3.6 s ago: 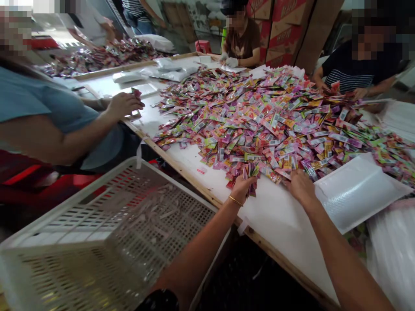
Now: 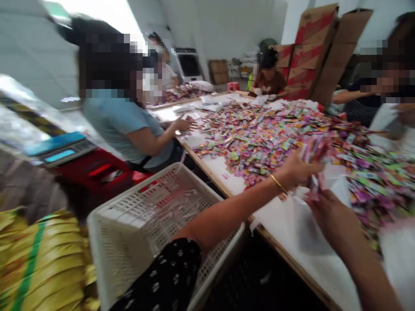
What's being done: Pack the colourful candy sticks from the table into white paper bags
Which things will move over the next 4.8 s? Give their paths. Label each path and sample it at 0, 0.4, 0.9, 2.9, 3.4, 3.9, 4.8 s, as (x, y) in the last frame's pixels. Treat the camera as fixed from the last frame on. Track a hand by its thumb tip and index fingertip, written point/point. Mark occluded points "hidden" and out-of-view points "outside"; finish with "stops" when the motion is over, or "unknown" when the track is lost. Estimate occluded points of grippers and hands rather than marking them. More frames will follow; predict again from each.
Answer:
white paper bag: hidden (330, 243) (336, 256) (312, 213) (282, 220) (288, 235) (297, 249)
bunch of colourful candy sticks: (315, 160) (336, 197) (354, 213) hidden hidden hidden hidden
left hand: (326, 169)/(320, 162) (336, 218)/(334, 192) (345, 231)/(346, 216) (319, 224)/(321, 222) unknown

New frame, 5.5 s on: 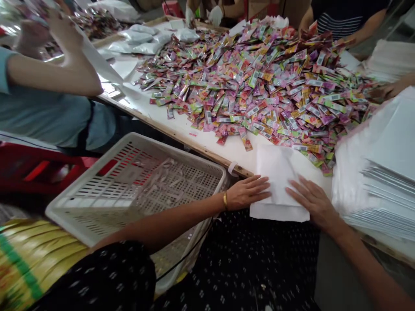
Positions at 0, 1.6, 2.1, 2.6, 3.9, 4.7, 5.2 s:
bunch of colourful candy sticks: hidden hidden hidden (266, 152) (269, 150) (273, 150) (296, 157)
right hand: (303, 203)/(290, 191) (292, 164)/(283, 164) (262, 157)/(261, 153) (280, 155)/(283, 151) (299, 166)/(299, 167) (306, 168)/(302, 165) unknown

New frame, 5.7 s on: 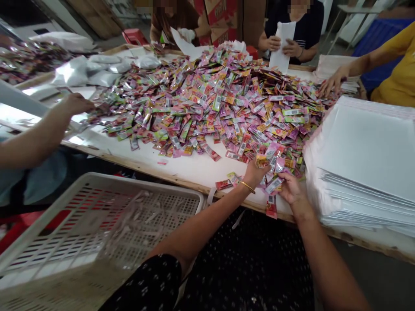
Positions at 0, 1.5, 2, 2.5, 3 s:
bunch of colourful candy sticks: (272, 168) (257, 169) (246, 164) (236, 161) (235, 66)
white paper bag: (371, 145) (371, 145) (361, 149) (311, 152) (253, 157)
left hand: (272, 167)/(269, 164) (264, 162)/(262, 165) (252, 157)/(252, 158) (246, 161)/(241, 159) (247, 94)/(228, 75)
right hand: (277, 174)/(276, 172) (303, 164)/(295, 149) (362, 108)/(380, 104) (310, 144)/(305, 146) (249, 143)/(246, 145)

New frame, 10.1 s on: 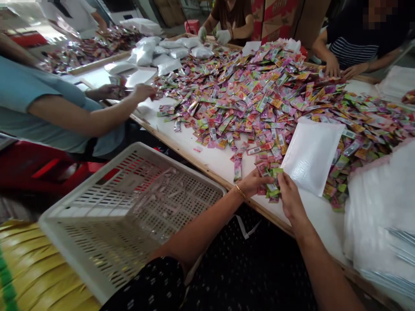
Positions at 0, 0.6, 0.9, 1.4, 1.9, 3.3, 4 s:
white paper bag: (312, 156) (312, 156) (312, 156) (312, 156) (312, 156) (312, 156) (297, 155)
bunch of colourful candy sticks: (270, 179) (278, 184) (286, 181) (285, 188) (277, 190) (273, 175) (270, 120)
left hand: (276, 183)/(276, 174) (274, 184)/(278, 181) (287, 190)/(291, 183) (246, 166)/(240, 157) (238, 153)/(236, 152) (282, 186)/(277, 182) (285, 123)/(285, 127)

